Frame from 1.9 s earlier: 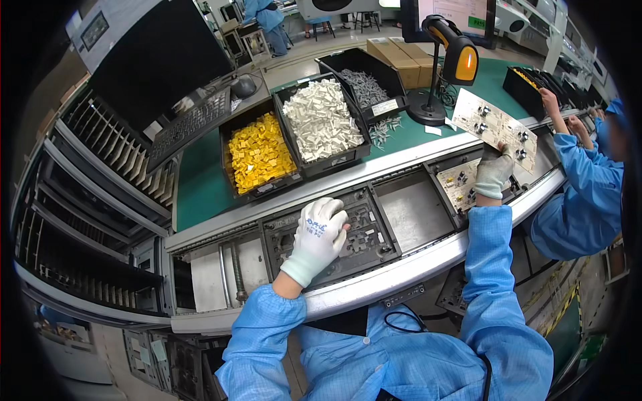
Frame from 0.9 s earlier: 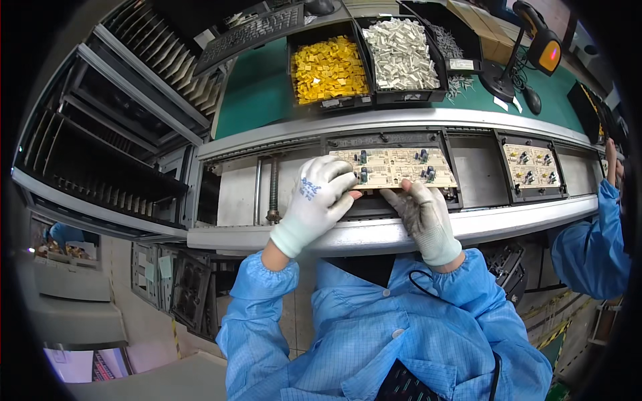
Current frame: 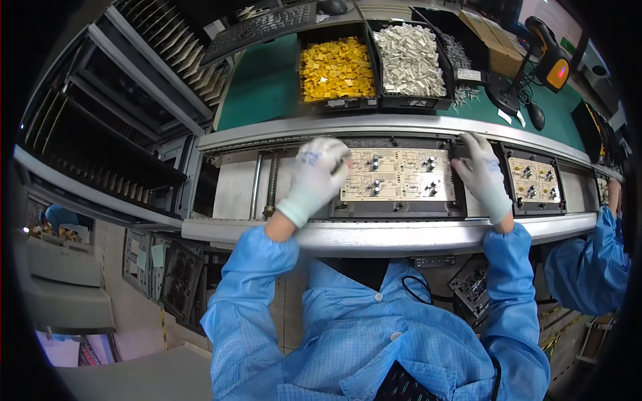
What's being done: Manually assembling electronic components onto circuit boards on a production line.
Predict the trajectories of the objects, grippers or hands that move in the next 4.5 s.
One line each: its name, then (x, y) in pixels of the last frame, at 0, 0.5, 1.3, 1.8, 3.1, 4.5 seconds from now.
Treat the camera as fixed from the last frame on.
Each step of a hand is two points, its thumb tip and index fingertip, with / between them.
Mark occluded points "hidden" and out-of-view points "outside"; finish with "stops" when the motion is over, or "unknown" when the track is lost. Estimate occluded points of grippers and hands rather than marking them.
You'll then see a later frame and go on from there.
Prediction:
beige circuit board: (395, 174) (395, 174) (395, 174) (403, 173) (350, 174) (350, 174)
black board carrier tray: (395, 177) (395, 177) (395, 177) (405, 173) (350, 176) (350, 176)
left hand: (348, 166)/(346, 153) (350, 168)/(340, 147) (346, 204)/(346, 192) (344, 192)/(346, 183) (336, 86)/(337, 84) (349, 147)/(353, 141)
right hand: (460, 159)/(465, 136) (462, 157)/(465, 144) (468, 184)/(460, 175) (466, 104)/(462, 95) (476, 125)/(474, 116) (387, 166)/(385, 158)

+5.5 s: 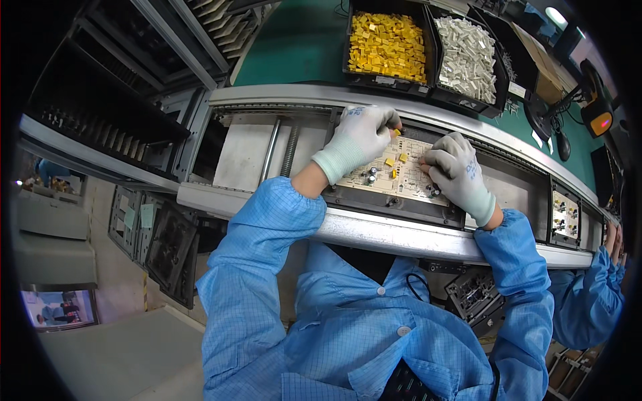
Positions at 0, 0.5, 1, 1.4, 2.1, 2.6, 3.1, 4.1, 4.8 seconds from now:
left hand: (388, 132)/(392, 126) (414, 149)/(418, 150) (415, 155)/(416, 150) (411, 169)/(406, 160) (420, 162)/(416, 155) (419, 166)/(426, 156) (424, 171)/(431, 169) (436, 184)/(442, 183) (440, 180)/(454, 167)
right hand: (429, 167)/(428, 158) (511, 114)/(514, 107) (502, 115)/(503, 109) (504, 119)/(505, 116) (508, 119)/(512, 118) (513, 141)/(513, 139) (516, 143)/(517, 133) (481, 169)/(478, 164) (482, 184)/(479, 177)

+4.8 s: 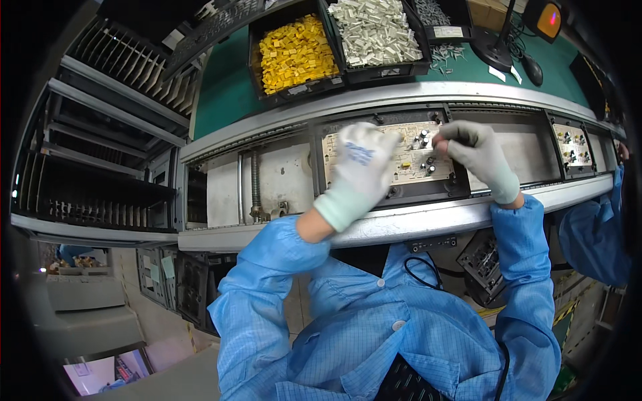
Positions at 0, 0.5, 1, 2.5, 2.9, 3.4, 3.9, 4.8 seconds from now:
small yellow capacitor: hidden hidden (370, 144) (362, 145) (365, 143) (366, 141) (371, 141) (384, 141)
left hand: (389, 159)/(397, 140) (384, 163)/(389, 151) (380, 148)/(382, 135) (366, 141)/(373, 139) (368, 141)/(371, 138) (365, 139)/(370, 136) (375, 144)/(381, 137) (343, 107)/(342, 101)
right hand: (440, 145)/(435, 139) (431, 171)/(429, 164) (437, 170)/(434, 164) (473, 85)/(471, 84) (472, 98)/(471, 97) (473, 98)/(471, 97) (475, 90)/(471, 87) (473, 88)/(469, 84)

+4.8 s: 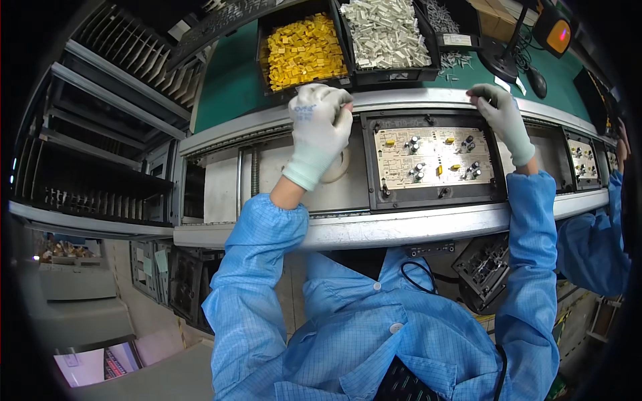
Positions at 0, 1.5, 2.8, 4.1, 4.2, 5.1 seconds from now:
small yellow capacitor: hidden hidden (392, 155) (382, 171) (385, 168) hidden
left hand: (348, 108)/(348, 101) (405, 144)/(408, 138) (376, 158)/(388, 152) (371, 176)/(382, 169) (372, 171)/(382, 164) (393, 166)/(399, 163)
right hand: (477, 97)/(474, 92) (444, 135)/(443, 131) (434, 145)/(433, 139) (474, 93)/(470, 88) (475, 94)/(472, 90) (442, 144)/(438, 142)

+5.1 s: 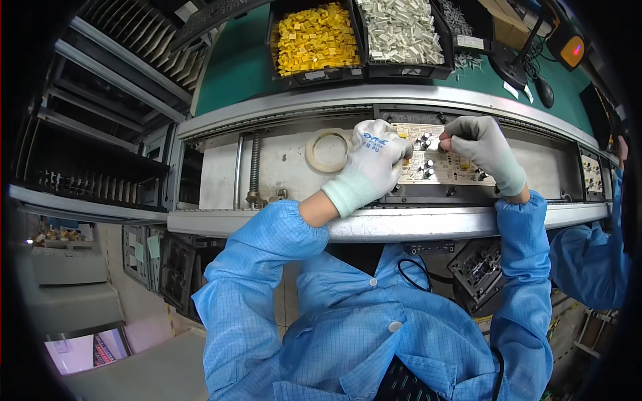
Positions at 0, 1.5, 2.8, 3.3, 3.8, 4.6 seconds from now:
left hand: (399, 161)/(405, 158) (404, 170)/(411, 158) (388, 128)/(393, 118) (397, 32)/(393, 30) (397, 30)/(401, 24) (419, 147)/(423, 142)
right hand: (449, 143)/(444, 141) (438, 174)/(436, 164) (430, 34)/(429, 27) (497, 99)/(494, 87) (499, 152)/(500, 143) (574, 185)/(576, 175)

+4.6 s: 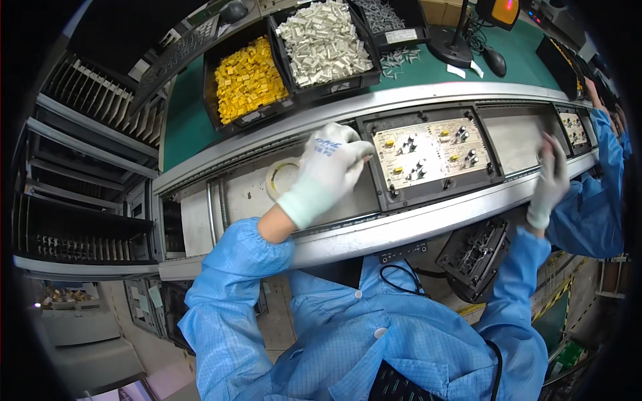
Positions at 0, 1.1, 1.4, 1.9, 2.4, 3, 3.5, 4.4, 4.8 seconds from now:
black board carrier tray: (473, 252) (490, 253) (538, 267) (422, 179) (282, 194) (276, 189) (274, 190) (298, 183) (298, 183)
left hand: (363, 159)/(367, 152) (395, 151)/(392, 145) (393, 154)/(391, 145) (318, 122)/(317, 97) (216, 181)/(222, 178) (219, 178)/(224, 174) (215, 173)/(223, 173) (29, 242)/(27, 240) (43, 222)/(32, 220)
right hand: (547, 147)/(547, 135) (494, 277)/(493, 279) (531, 296)/(529, 297) (492, 182)/(488, 164) (345, 147)/(349, 130) (340, 178)/(338, 154) (341, 171)/(340, 152) (340, 138)/(334, 111) (338, 142)/(334, 122)

